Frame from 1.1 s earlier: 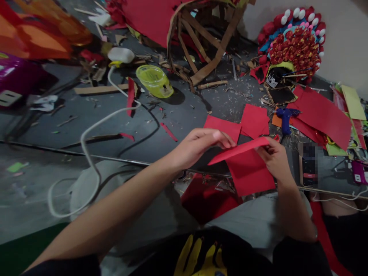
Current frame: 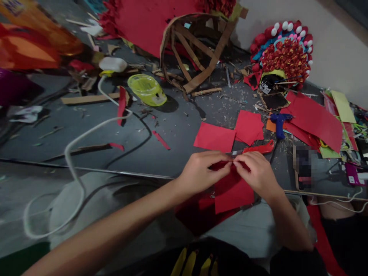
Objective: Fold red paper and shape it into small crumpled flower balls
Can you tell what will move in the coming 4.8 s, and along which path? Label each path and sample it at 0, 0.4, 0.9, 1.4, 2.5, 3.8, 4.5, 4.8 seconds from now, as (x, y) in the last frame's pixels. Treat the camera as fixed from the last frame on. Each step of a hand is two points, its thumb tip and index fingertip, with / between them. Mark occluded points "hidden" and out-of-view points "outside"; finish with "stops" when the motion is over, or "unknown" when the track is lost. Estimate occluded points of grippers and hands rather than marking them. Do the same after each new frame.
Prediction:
large red paper sheet: (234, 189) (240, 174) (229, 168) (224, 155) (235, 177) (247, 190) (242, 178) (232, 157)
torn red paper piece: hidden hidden hidden hidden hidden (205, 164) (197, 136) (197, 136)
left hand: (230, 162)/(232, 165) (216, 147)/(216, 148) (219, 151)/(218, 154) (214, 137)/(212, 139) (223, 157)/(222, 156) (211, 143)/(209, 146) (231, 162)/(228, 157) (218, 139)/(216, 131)
right hand: (236, 162)/(233, 164) (249, 156)/(246, 160) (259, 153)/(255, 158) (239, 163)/(236, 148) (236, 163)/(236, 150) (250, 155)/(246, 160) (246, 157)/(242, 151) (248, 162)/(247, 147)

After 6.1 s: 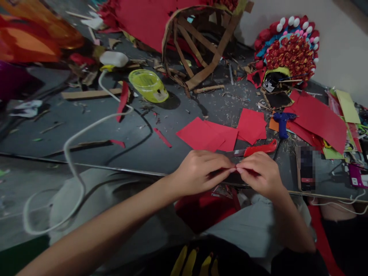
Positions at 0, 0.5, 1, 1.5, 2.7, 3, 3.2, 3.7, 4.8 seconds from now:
large red paper sheet: (236, 168) (242, 161) (242, 162) (237, 172) (239, 161) (237, 155) (237, 154) (232, 163) (230, 177)
left hand: (231, 168)/(233, 170) (222, 154)/(222, 158) (219, 144)/(217, 148) (225, 163)/(234, 159) (217, 161)/(233, 160) (215, 153)/(234, 144) (219, 144)/(230, 138) (226, 158)/(228, 155) (222, 150)/(218, 155)
right hand: (240, 168)/(235, 171) (264, 152)/(261, 154) (255, 158)/(252, 145) (243, 164)/(234, 162) (250, 157)/(247, 159) (267, 146)/(265, 147) (259, 153)/(255, 139) (247, 163)/(242, 154) (253, 156)/(250, 161)

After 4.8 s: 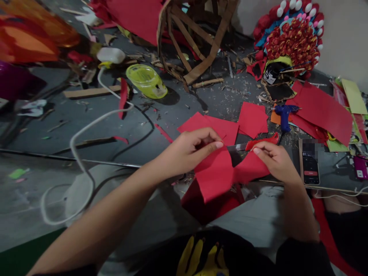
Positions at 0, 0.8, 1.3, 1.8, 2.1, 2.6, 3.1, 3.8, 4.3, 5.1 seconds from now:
large red paper sheet: (231, 170) (260, 144) (250, 120) (248, 118) (246, 118) (250, 116) (215, 98) (219, 100) (218, 104) (211, 101)
red paper rectangle: (224, 130) (224, 130) (228, 129) (219, 115) (213, 104) (213, 94) hidden hidden hidden hidden
small pile of red paper squares: (253, 120) (253, 120) (252, 129) (252, 126) (250, 124) (250, 122) hidden hidden hidden hidden
torn red paper piece: (198, 123) (198, 123) (214, 126) (205, 118) (198, 112) (208, 102) hidden hidden hidden hidden
left hand: (222, 143)/(219, 149) (207, 130)/(203, 107) (218, 139)/(221, 107) unknown
right hand: (255, 150)/(252, 154) (276, 130)/(271, 129) (249, 124)/(249, 103) (251, 126)/(251, 107) (252, 127)/(250, 102) (257, 117)/(250, 104) (232, 100)/(212, 88) (253, 90)/(237, 86) (242, 97)/(237, 93) (238, 89)/(219, 90)

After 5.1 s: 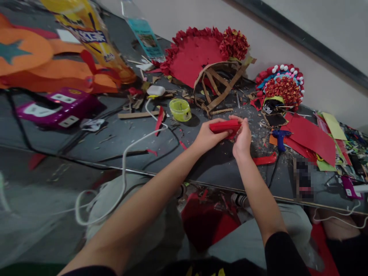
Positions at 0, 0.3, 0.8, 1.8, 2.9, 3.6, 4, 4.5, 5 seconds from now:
large red paper sheet: (225, 126) (226, 126) (227, 126) (251, 138) (254, 156) (255, 157) (255, 157) (259, 155) (263, 154)
left hand: (230, 133)/(229, 127) (231, 133)/(232, 125) (230, 133)/(232, 126) (236, 140)/(235, 139) (241, 152)/(239, 155) (243, 151)/(240, 152) (243, 153)/(240, 156) (246, 155)/(242, 153) (242, 152)/(239, 155)
right hand: (246, 119)/(232, 119) (248, 118)/(231, 118) (246, 119)/(228, 119) (253, 143)/(253, 140) (247, 153)/(248, 152) (250, 152)/(251, 153) (251, 153)/(252, 155) (254, 151)/(256, 153) (258, 150)/(260, 153)

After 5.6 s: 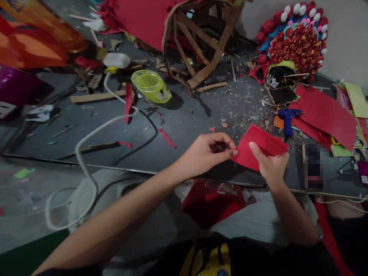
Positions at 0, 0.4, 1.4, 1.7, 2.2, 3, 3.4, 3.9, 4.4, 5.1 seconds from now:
large red paper sheet: (259, 149) (260, 147) (265, 147) (264, 146) (272, 141) (203, 108) (200, 108) (189, 111) stops
red utility knife: hidden hidden hidden hidden hidden (252, 151) (259, 147) (294, 131) (303, 128) (305, 126)
left hand: (238, 152)/(234, 153) (242, 152)/(235, 154) (241, 154)/(236, 154) (242, 154)/(235, 156) (241, 153)/(235, 155) (197, 108)/(194, 106) (212, 123)/(213, 113) (243, 136)/(233, 114) (265, 132)/(269, 123) (243, 133)/(244, 123)
right hand: (249, 144)/(251, 148) (252, 141)/(254, 144) (256, 141)/(258, 143) (254, 141)/(256, 144) (268, 134)/(269, 136) (248, 153)/(243, 145) (261, 151)/(254, 141) (292, 133)/(293, 122) (304, 130)/(303, 119) (306, 128)/(303, 117)

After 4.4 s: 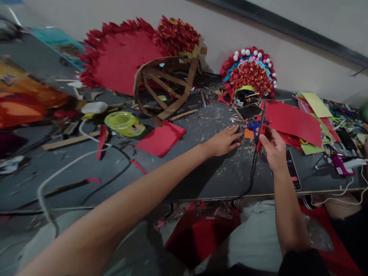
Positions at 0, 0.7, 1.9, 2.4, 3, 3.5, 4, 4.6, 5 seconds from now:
red utility knife: (261, 134) (260, 132) (255, 128) (255, 128) (253, 129) (254, 131) (252, 130) (252, 132) (252, 133)
left hand: (239, 144)/(242, 135) (214, 149)/(217, 140) (217, 201)/(234, 197) (199, 223)/(210, 222) (237, 192)/(243, 176) (220, 220)/(236, 195) (229, 197)/(239, 180) (211, 214)/(219, 206) (220, 201)/(229, 187)
right hand: (260, 135)/(260, 127) (259, 133)/(258, 125) (256, 132)/(254, 123) (254, 131)/(254, 122) (253, 132)/(252, 124) (254, 133)/(253, 124) (251, 133)/(251, 124) stops

